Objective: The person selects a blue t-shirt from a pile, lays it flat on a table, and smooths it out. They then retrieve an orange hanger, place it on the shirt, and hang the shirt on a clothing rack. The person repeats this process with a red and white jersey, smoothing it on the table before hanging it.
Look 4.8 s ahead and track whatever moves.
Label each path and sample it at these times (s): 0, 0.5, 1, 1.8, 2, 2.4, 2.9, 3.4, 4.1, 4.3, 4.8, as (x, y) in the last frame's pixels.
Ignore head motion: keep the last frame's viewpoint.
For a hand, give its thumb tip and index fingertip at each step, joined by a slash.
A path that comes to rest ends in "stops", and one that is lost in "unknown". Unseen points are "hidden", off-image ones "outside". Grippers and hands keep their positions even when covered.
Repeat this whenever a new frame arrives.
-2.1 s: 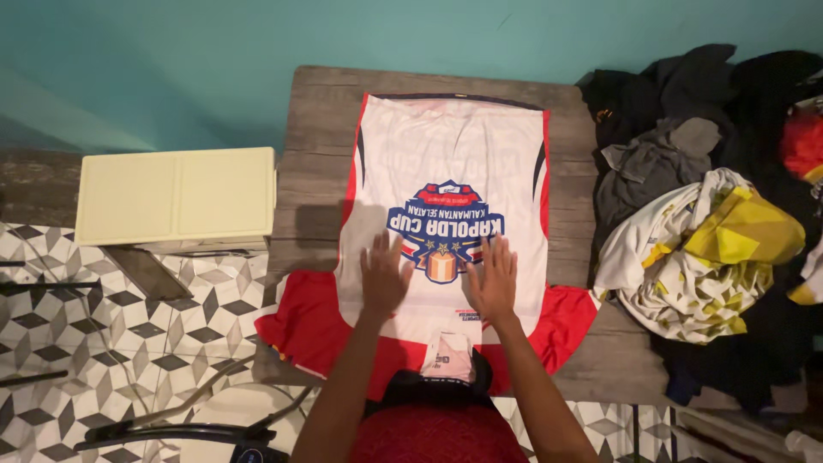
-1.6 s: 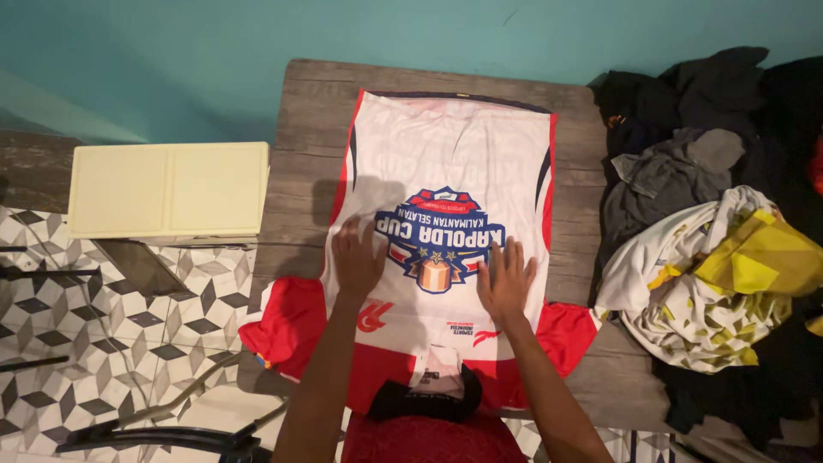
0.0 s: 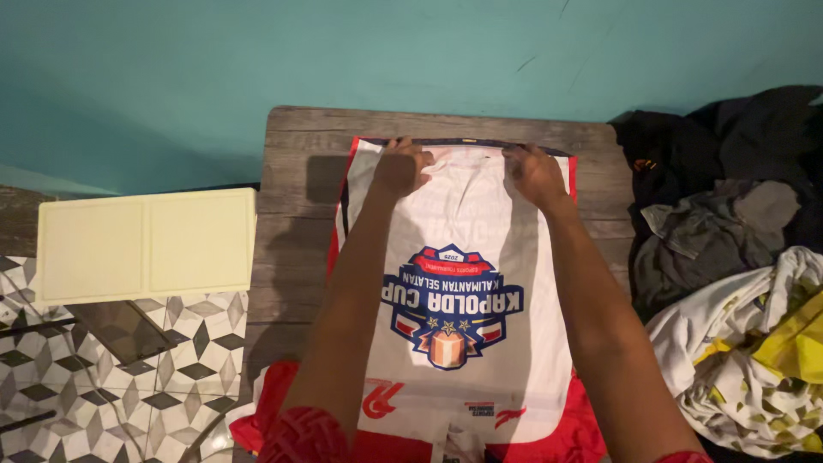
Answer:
red and white Kapolda Cup jersey: (450, 306) (446, 300) (443, 299) (441, 298) (442, 294) (442, 291) (446, 288) (445, 284) (449, 280) (449, 285) (456, 305)
left hand: (429, 179)/(429, 162) (423, 147)/(418, 138) (399, 158)/(388, 145) (351, 137)/(341, 132) (349, 128)/(342, 126) (350, 127)/(337, 113) (413, 185)/(407, 162) (396, 188)/(378, 155) (428, 263)/(415, 224) (442, 308)/(430, 271) (435, 286)/(420, 254)
right hand: (515, 169)/(508, 153) (515, 158)/(517, 148) (520, 150)/(529, 149) (548, 164)/(557, 153) (560, 149)/(570, 139) (557, 143)/(565, 132) (493, 190)/(509, 160) (501, 194)/(525, 166) (472, 260)/(493, 226) (458, 307)/(473, 272) (500, 286)/(520, 257)

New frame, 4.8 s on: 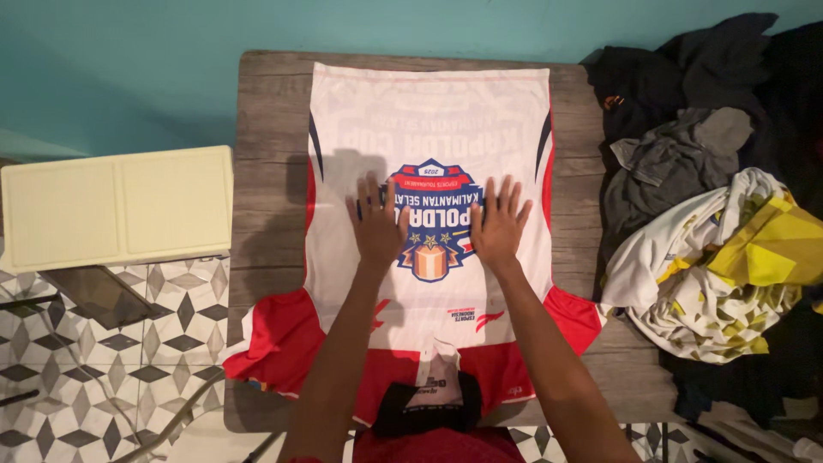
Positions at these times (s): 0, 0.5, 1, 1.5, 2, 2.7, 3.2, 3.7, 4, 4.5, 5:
red and white Kapolda Cup jersey: (431, 226) (428, 229) (431, 222) (431, 237) (416, 254) (418, 264) (416, 269) (407, 269) (406, 267) (403, 267) (407, 260)
left hand: (410, 210)/(394, 179) (394, 226)/(375, 199) (385, 294)/(364, 264) (380, 324)/(360, 299) (375, 355)/(363, 330) (262, 370)/(244, 363) (245, 361)/(242, 360) (250, 337)/(232, 334) (248, 323)/(241, 324) (244, 311)/(237, 310) (270, 306)/(253, 298)
right hand: (471, 206)/(489, 178) (485, 233)/(501, 208) (500, 294)/(518, 267) (488, 330)/(500, 300) (465, 337)/(471, 306) (327, 439)/(312, 420) (319, 421)/(316, 404) (318, 409)/(317, 400) stops

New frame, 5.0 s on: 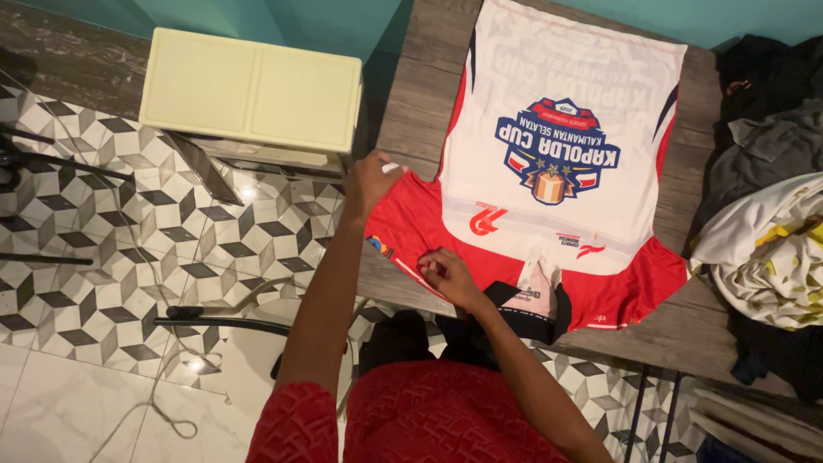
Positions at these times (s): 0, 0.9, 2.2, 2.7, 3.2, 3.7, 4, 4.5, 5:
red and white Kapolda Cup jersey: (556, 153) (560, 148) (569, 163) (589, 170) (581, 170) (588, 172) (592, 173) (602, 177) (608, 179)
left hand: (404, 169)/(386, 161) (423, 225)/(396, 192) (430, 230)/(414, 199) (482, 263)/(474, 229) (619, 361)/(642, 347) (646, 359)/(655, 340) (659, 344)/(661, 337) (670, 333)/(664, 327) (677, 349)/(676, 342)
right hand: (423, 271)/(421, 264) (430, 216)/(425, 196) (473, 303)/(487, 278) (566, 322)/(587, 306) (638, 343)/(641, 341) (654, 347)/(641, 339) (653, 344)/(635, 342) (686, 313)/(681, 308) (702, 304)/(700, 296)

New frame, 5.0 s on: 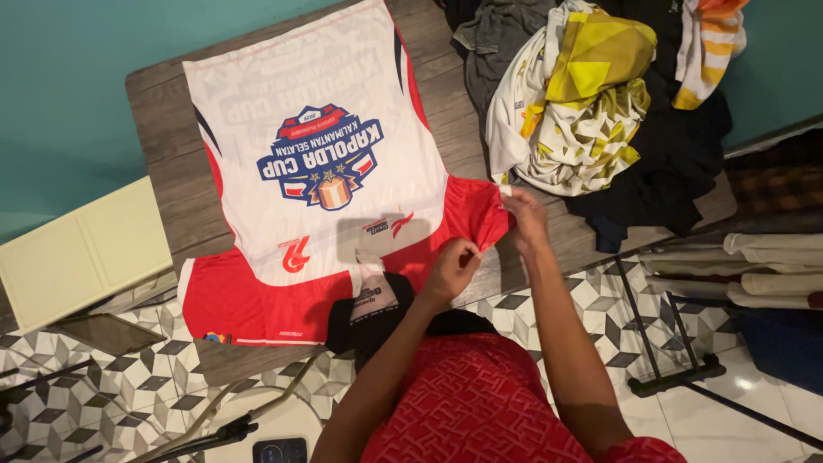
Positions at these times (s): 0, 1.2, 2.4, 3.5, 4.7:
red and white Kapolda Cup jersey: (324, 162) (303, 162) (277, 184) (261, 188) (292, 183)
left hand: (479, 257)/(476, 251) (467, 294)/(464, 258) (320, 299)/(312, 302) (338, 321)/(330, 301) (396, 353)/(396, 333)
right hand: (503, 195)/(500, 189) (457, 214)/(463, 186) (373, 282)/(378, 268) (356, 314)/(340, 292) (450, 340)/(459, 315)

